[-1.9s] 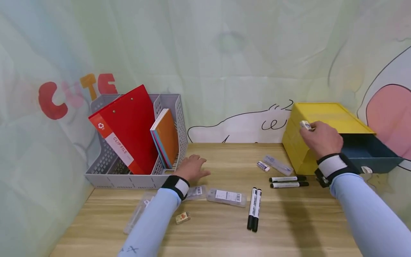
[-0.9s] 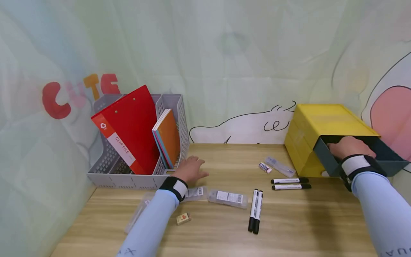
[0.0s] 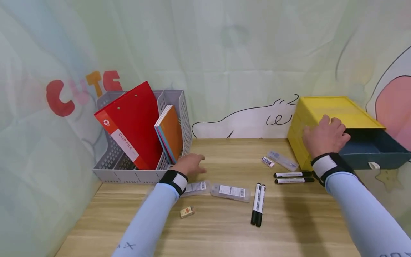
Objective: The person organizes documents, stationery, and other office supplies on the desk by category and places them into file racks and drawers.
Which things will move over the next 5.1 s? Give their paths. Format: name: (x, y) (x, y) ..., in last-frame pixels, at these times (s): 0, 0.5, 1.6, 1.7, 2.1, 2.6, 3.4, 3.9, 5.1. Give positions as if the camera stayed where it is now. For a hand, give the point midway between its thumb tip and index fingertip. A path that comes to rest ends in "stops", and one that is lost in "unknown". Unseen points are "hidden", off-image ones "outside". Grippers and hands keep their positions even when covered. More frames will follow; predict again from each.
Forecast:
small yellow-orange eraser: (187, 212) (187, 212) (187, 212) (190, 207) (202, 190) (216, 170) (235, 171) (247, 159) (349, 139)
left hand: (198, 165) (196, 171) (184, 207) (183, 209) (186, 199) (207, 172) (225, 174) (215, 169) unknown
right hand: (307, 126) (259, 148) (249, 165) (249, 166) (250, 166) (245, 165) (227, 172) (242, 159) (348, 137)

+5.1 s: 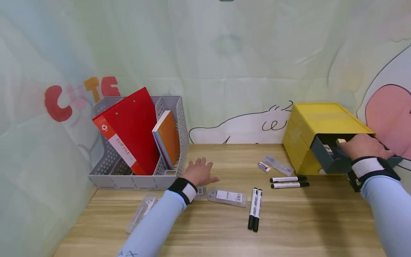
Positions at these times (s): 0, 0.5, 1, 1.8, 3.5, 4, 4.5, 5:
small yellow-orange eraser: (342, 143) (333, 148) stops

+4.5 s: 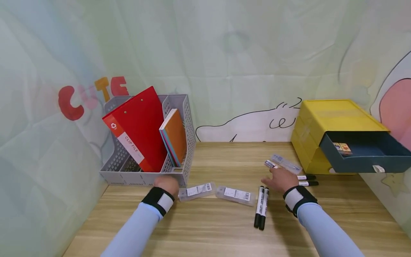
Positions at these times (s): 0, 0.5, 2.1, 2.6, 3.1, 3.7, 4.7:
white and purple eraser: hidden (207, 178) (284, 133) (350, 135) (351, 146) hidden (353, 149)
left hand: (165, 192) (194, 184) (207, 174) (206, 174) (202, 177) (197, 170) (155, 193)
right hand: (258, 176) (252, 174) (277, 138) (348, 140) (353, 144) (327, 130) (258, 173)

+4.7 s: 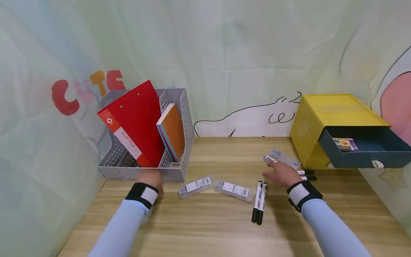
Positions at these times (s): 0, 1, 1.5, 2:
white and purple eraser: (269, 160) (269, 160) (265, 163) (274, 144)
left hand: (152, 189) (178, 190) (183, 189) (199, 177)
right hand: (257, 169) (264, 166) (259, 169) (267, 149)

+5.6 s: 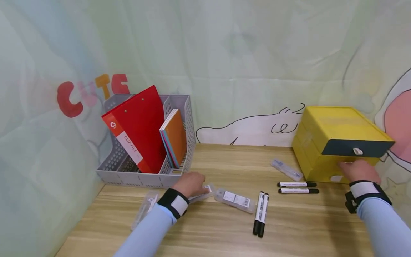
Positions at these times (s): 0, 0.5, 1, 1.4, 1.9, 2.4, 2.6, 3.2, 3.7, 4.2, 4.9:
yellow drawer: (340, 169) (352, 169) (357, 175) stops
clear plastic case with barcode label: (202, 193) (202, 193) (202, 193) (202, 193) (202, 193) (201, 194) (200, 190) (233, 180) (239, 185) (246, 180) (314, 164)
left hand: (198, 187) (198, 189) (196, 187) (197, 187) (202, 187) (181, 198) (182, 196) (210, 185) (220, 184) (212, 178) (209, 180)
right hand: (338, 167) (345, 177) (355, 190) (358, 183) (266, 177) (262, 185) (261, 186) (244, 179) (239, 186) (248, 181) (314, 177)

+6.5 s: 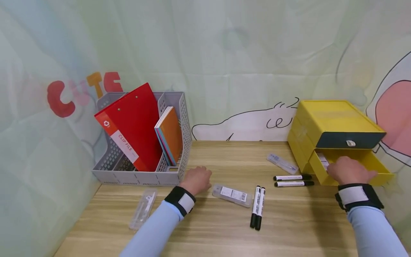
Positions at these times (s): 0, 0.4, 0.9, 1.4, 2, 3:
long clear plastic case: (143, 209) (143, 209) hidden hidden (201, 190) (235, 188)
left hand: (201, 181) (196, 186) (159, 195) (145, 198) (190, 191) (224, 186)
right hand: (324, 172) (297, 154) (268, 180) (267, 183) (261, 183) (232, 187)

